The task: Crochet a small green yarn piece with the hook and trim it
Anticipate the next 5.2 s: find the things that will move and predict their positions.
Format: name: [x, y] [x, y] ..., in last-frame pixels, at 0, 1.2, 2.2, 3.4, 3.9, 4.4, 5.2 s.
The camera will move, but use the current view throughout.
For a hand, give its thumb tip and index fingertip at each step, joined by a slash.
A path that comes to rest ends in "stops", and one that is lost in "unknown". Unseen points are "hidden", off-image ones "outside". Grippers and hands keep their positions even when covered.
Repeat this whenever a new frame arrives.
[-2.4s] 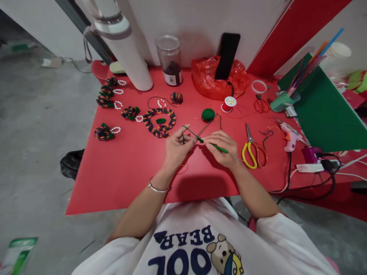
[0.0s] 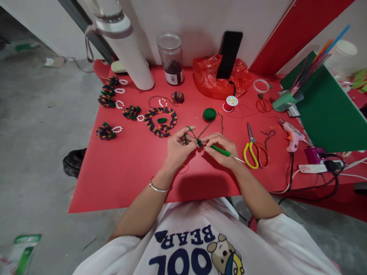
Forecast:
green-handled crochet hook: [221, 151] [223, 144] [211, 160] [211, 163] [210, 163] [212, 164] [214, 154]
right hand: [205, 148]/[206, 149] [210, 142]/[205, 144] [198, 153]/[194, 149] [198, 153]/[193, 142] [197, 153]/[192, 144] [198, 152]/[192, 142] [202, 150]/[197, 147]

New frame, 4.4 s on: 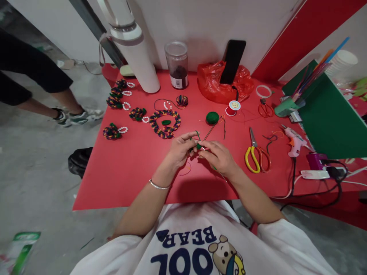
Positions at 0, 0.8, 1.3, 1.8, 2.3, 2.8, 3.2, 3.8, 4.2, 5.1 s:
green-handled crochet hook: [214, 166] [216, 157] [218, 156] [224, 152] [225, 150] [224, 152] [223, 154] [222, 155] [221, 154] [216, 159]
small green crocheted piece: [198, 147] [204, 143] [204, 142] [204, 142] [202, 144] [202, 144] [203, 144] [203, 143] stops
left hand: [200, 141]/[200, 134] [203, 142]/[198, 124] [202, 140]/[197, 126] [200, 139]/[198, 128] [201, 140]/[197, 130] [201, 138]/[195, 129] [202, 138]/[196, 129] [201, 139]/[194, 127] [202, 140]/[195, 127] [202, 139]/[195, 131]
right hand: [201, 154]/[196, 144] [205, 152]/[200, 149] [206, 151]/[203, 148] [212, 149]/[206, 148] [212, 148]/[207, 149] [210, 147]/[206, 149] [208, 148]/[204, 149] [208, 148]/[204, 149] [208, 147]/[204, 148] [204, 149]/[200, 147]

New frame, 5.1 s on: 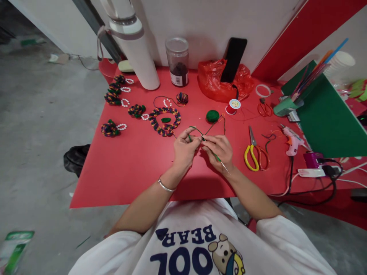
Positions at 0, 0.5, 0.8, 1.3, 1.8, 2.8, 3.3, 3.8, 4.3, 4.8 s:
green-handled crochet hook: [216, 157] [216, 153] [224, 150] [224, 151] [230, 147] [225, 149] [219, 154] [221, 151] [229, 143] [232, 145]
left hand: [202, 137]/[196, 128] [205, 134]/[197, 124] [204, 138]/[198, 126] [201, 139]/[196, 125] [203, 140]/[200, 126] [208, 139]/[201, 122] [208, 138]/[200, 122] [208, 138]/[199, 120] [207, 138]/[199, 120] [207, 143]/[206, 124]
right hand: [204, 147]/[200, 144] [205, 144]/[201, 139] [209, 147]/[204, 144] [212, 149]/[207, 149] [217, 145]/[213, 148] [212, 144]/[207, 144] [207, 145]/[203, 140] [209, 144]/[205, 140] [218, 141]/[212, 138] [218, 148]/[214, 144]

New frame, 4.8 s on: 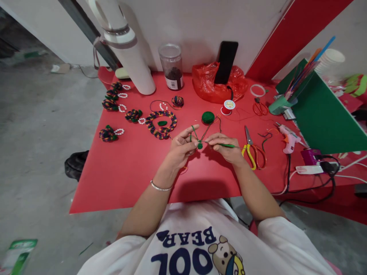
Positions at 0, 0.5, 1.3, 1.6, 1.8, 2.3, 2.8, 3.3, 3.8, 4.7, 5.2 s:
green-handled crochet hook: [225, 145] [227, 149] [222, 147] [223, 145] [224, 143] [225, 142] [227, 144] [223, 147] [225, 143] [228, 150] [231, 151]
small green crocheted piece: [200, 145] [199, 148] [203, 143] [201, 141] [201, 141] [202, 141] [202, 142] [202, 143] [201, 145] [198, 153] [197, 157]
left hand: [201, 144]/[200, 126] [200, 147]/[203, 132] [204, 142]/[199, 126] [202, 141]/[199, 127] [202, 141]/[199, 127] [202, 139]/[198, 126] [201, 137]/[198, 125] [204, 140]/[198, 125] [203, 143]/[199, 125] [199, 152]/[206, 136] [199, 156]/[210, 143]
right hand: [212, 148]/[208, 144] [212, 154]/[209, 152] [209, 145]/[204, 144] [212, 143]/[206, 142] [214, 141]/[207, 140] [217, 139]/[210, 139] [215, 141]/[210, 142] [210, 144]/[205, 143] [214, 144]/[209, 141] [214, 156]/[210, 153] [217, 158]/[211, 157]

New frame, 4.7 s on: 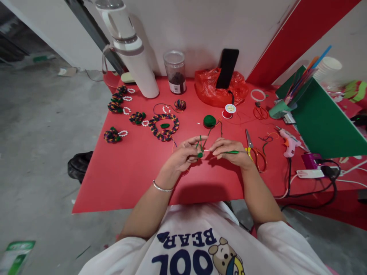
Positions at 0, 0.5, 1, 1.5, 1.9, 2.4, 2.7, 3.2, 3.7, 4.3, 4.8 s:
green-handled crochet hook: [229, 152] [232, 153] [230, 147] [228, 144] [227, 146] [228, 146] [232, 142] [230, 142] [231, 145] [231, 146] [226, 150]
small green crocheted piece: [200, 155] [199, 159] [204, 154] [207, 148] [210, 149] [209, 149] [207, 148] [206, 148] [204, 147] stops
left hand: [201, 154]/[208, 138] [201, 158]/[211, 145] [207, 151]/[208, 138] [209, 148]/[204, 129] [212, 149]/[206, 131] [211, 151]/[207, 133] [210, 148]/[206, 132] [208, 146]/[205, 133] [204, 144]/[202, 133] stops
right hand: [216, 158]/[212, 156] [218, 160]/[213, 160] [219, 149]/[213, 149] [218, 143]/[213, 140] [215, 144]/[212, 143] [217, 145]/[212, 143] [221, 141]/[216, 141] [219, 142]/[214, 138] [219, 144]/[213, 144] [217, 145]/[212, 146] [212, 146]/[207, 147]

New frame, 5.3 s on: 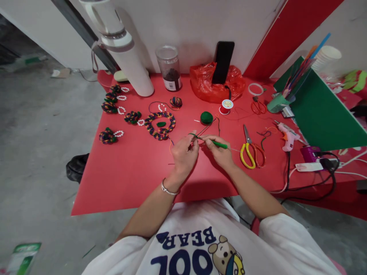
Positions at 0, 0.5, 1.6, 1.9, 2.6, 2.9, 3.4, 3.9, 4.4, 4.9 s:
green-handled crochet hook: [218, 144] [216, 153] [215, 154] [213, 155] [213, 156] [219, 152] [226, 148] [224, 150] [225, 151] [233, 143]
small green crocheted piece: [198, 141] [199, 139] [199, 139] [200, 139] [202, 140] [200, 145] [199, 149] [200, 145] [198, 148] [198, 150]
left hand: [196, 142]/[200, 137] [197, 139]/[194, 131] [198, 137]/[199, 129] [202, 137]/[196, 128] [203, 141]/[200, 127] [201, 145]/[199, 131] [199, 147]/[200, 131] [202, 143]/[198, 127] [201, 144]/[197, 129] [201, 148]/[202, 137]
right hand: [206, 140]/[201, 140] [204, 147]/[198, 144] [203, 148]/[198, 141] [203, 147]/[198, 142] [201, 150]/[199, 143] [205, 152]/[201, 146] [211, 148]/[207, 149] [208, 148]/[206, 148] [209, 150]/[207, 150] [218, 144]/[217, 145]

